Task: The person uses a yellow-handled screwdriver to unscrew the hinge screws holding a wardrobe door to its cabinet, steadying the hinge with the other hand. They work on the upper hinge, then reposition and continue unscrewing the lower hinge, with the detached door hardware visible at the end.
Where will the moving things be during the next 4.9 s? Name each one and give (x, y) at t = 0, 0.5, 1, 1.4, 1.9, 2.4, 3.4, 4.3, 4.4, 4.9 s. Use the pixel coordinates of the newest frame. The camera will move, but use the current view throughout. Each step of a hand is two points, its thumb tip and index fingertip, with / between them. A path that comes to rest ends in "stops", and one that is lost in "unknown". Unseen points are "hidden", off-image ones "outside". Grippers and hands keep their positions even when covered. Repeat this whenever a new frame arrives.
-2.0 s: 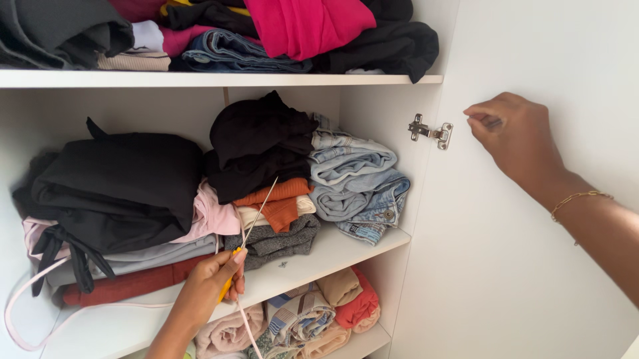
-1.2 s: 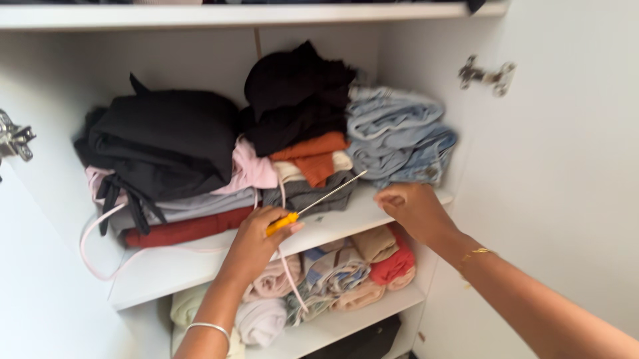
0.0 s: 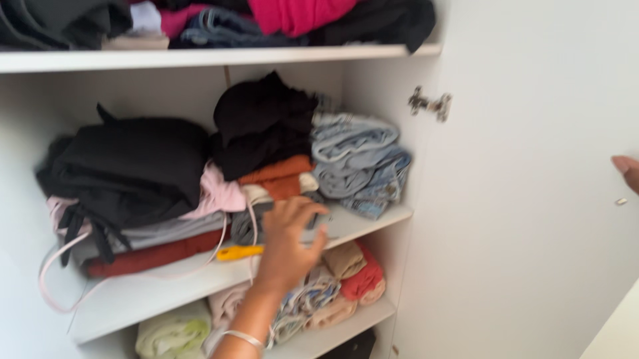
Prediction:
small metal screw: (332, 217) (331, 218) (331, 218) (331, 218) (331, 218) (331, 218) (357, 195) (417, 171) (422, 164) (444, 128)
white wardrobe door: (524, 189) (557, 162) (558, 163) (552, 165) (515, 160) stops
left hand: (325, 231)/(324, 213) (437, 163)/(426, 132) (452, 153)/(432, 124) (409, 177)/(406, 138) (262, 203)/(278, 204) (251, 243)/(263, 230) (343, 184)/(347, 185) (414, 163)/(420, 176) (416, 159)/(423, 172) (420, 138)/(434, 147)
right hand: (580, 174)/(559, 141) (623, 186)/(599, 151) (630, 185)/(606, 151) (620, 177)/(597, 141) (488, 183)/(470, 157) (351, 228)/(349, 215) (372, 186)/(371, 179) (423, 176)/(434, 155) (429, 172)/(432, 156) (459, 133)/(456, 124)

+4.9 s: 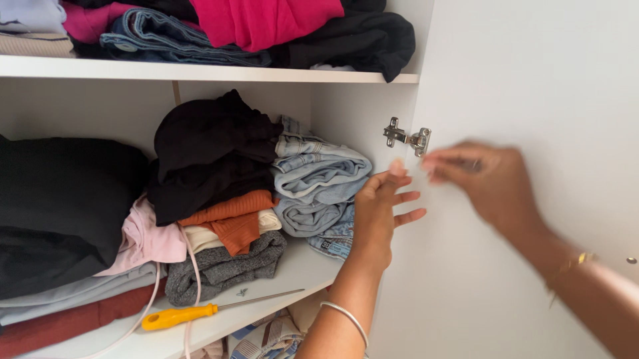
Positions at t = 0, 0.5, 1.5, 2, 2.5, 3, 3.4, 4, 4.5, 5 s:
yellow-handled screwdriver: (218, 309) (218, 309) (218, 309) (218, 309) (218, 309) (218, 309) (218, 309) (222, 301) (250, 257) (338, 168)
small metal screw: (421, 163) (423, 133) (420, 133) (418, 137) (421, 133) (421, 135) hidden hidden hidden hidden
left hand: (394, 170)/(407, 178) (324, 194)/(354, 209) (320, 195)/(349, 214) (317, 197)/(345, 216) (313, 202)/(338, 218) (312, 202)/(337, 216) (297, 202)/(319, 216) (212, 302)/(211, 283) (231, 260)/(225, 247) (320, 192)/(318, 181)
right hand: (433, 166)/(430, 156) (429, 134)/(429, 134) (422, 139)/(426, 136) (418, 143)/(426, 138) (432, 138)/(425, 135) (421, 140)/(432, 128) (423, 160)/(410, 138) (294, 285)/(288, 267) (335, 238)/(337, 234) (393, 144)/(378, 143)

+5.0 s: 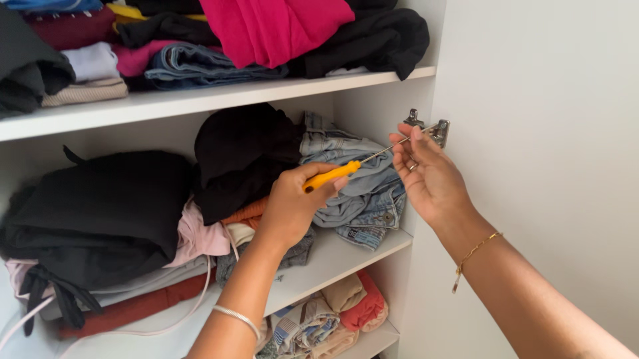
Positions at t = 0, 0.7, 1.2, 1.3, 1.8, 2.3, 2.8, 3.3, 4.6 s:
yellow-handled screwdriver: (359, 164) (369, 154) (372, 156) (372, 153) (376, 148) (370, 139) (373, 137) (371, 135) (376, 137)
left hand: (345, 184)/(343, 173) (347, 177)/(350, 148) (350, 176)/(354, 149) (348, 176)/(353, 148) (352, 162)/(350, 159) (341, 164)/(346, 135) (338, 142)/(349, 148) (341, 124)/(363, 155) (363, 152)/(366, 143)
right hand: (418, 131)/(402, 130) (420, 129)/(405, 128) (424, 129)/(407, 128) (424, 128)/(406, 127) (425, 125)/(410, 125) (408, 122)/(399, 121) (398, 122)/(396, 122) (401, 122)/(394, 118) (414, 116)/(402, 115)

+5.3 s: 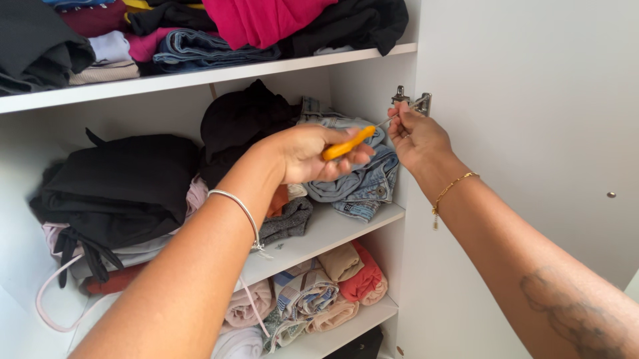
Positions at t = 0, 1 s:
yellow-handled screwdriver: (374, 129) (372, 110)
left hand: (352, 125)/(360, 147) (358, 120)/(351, 132)

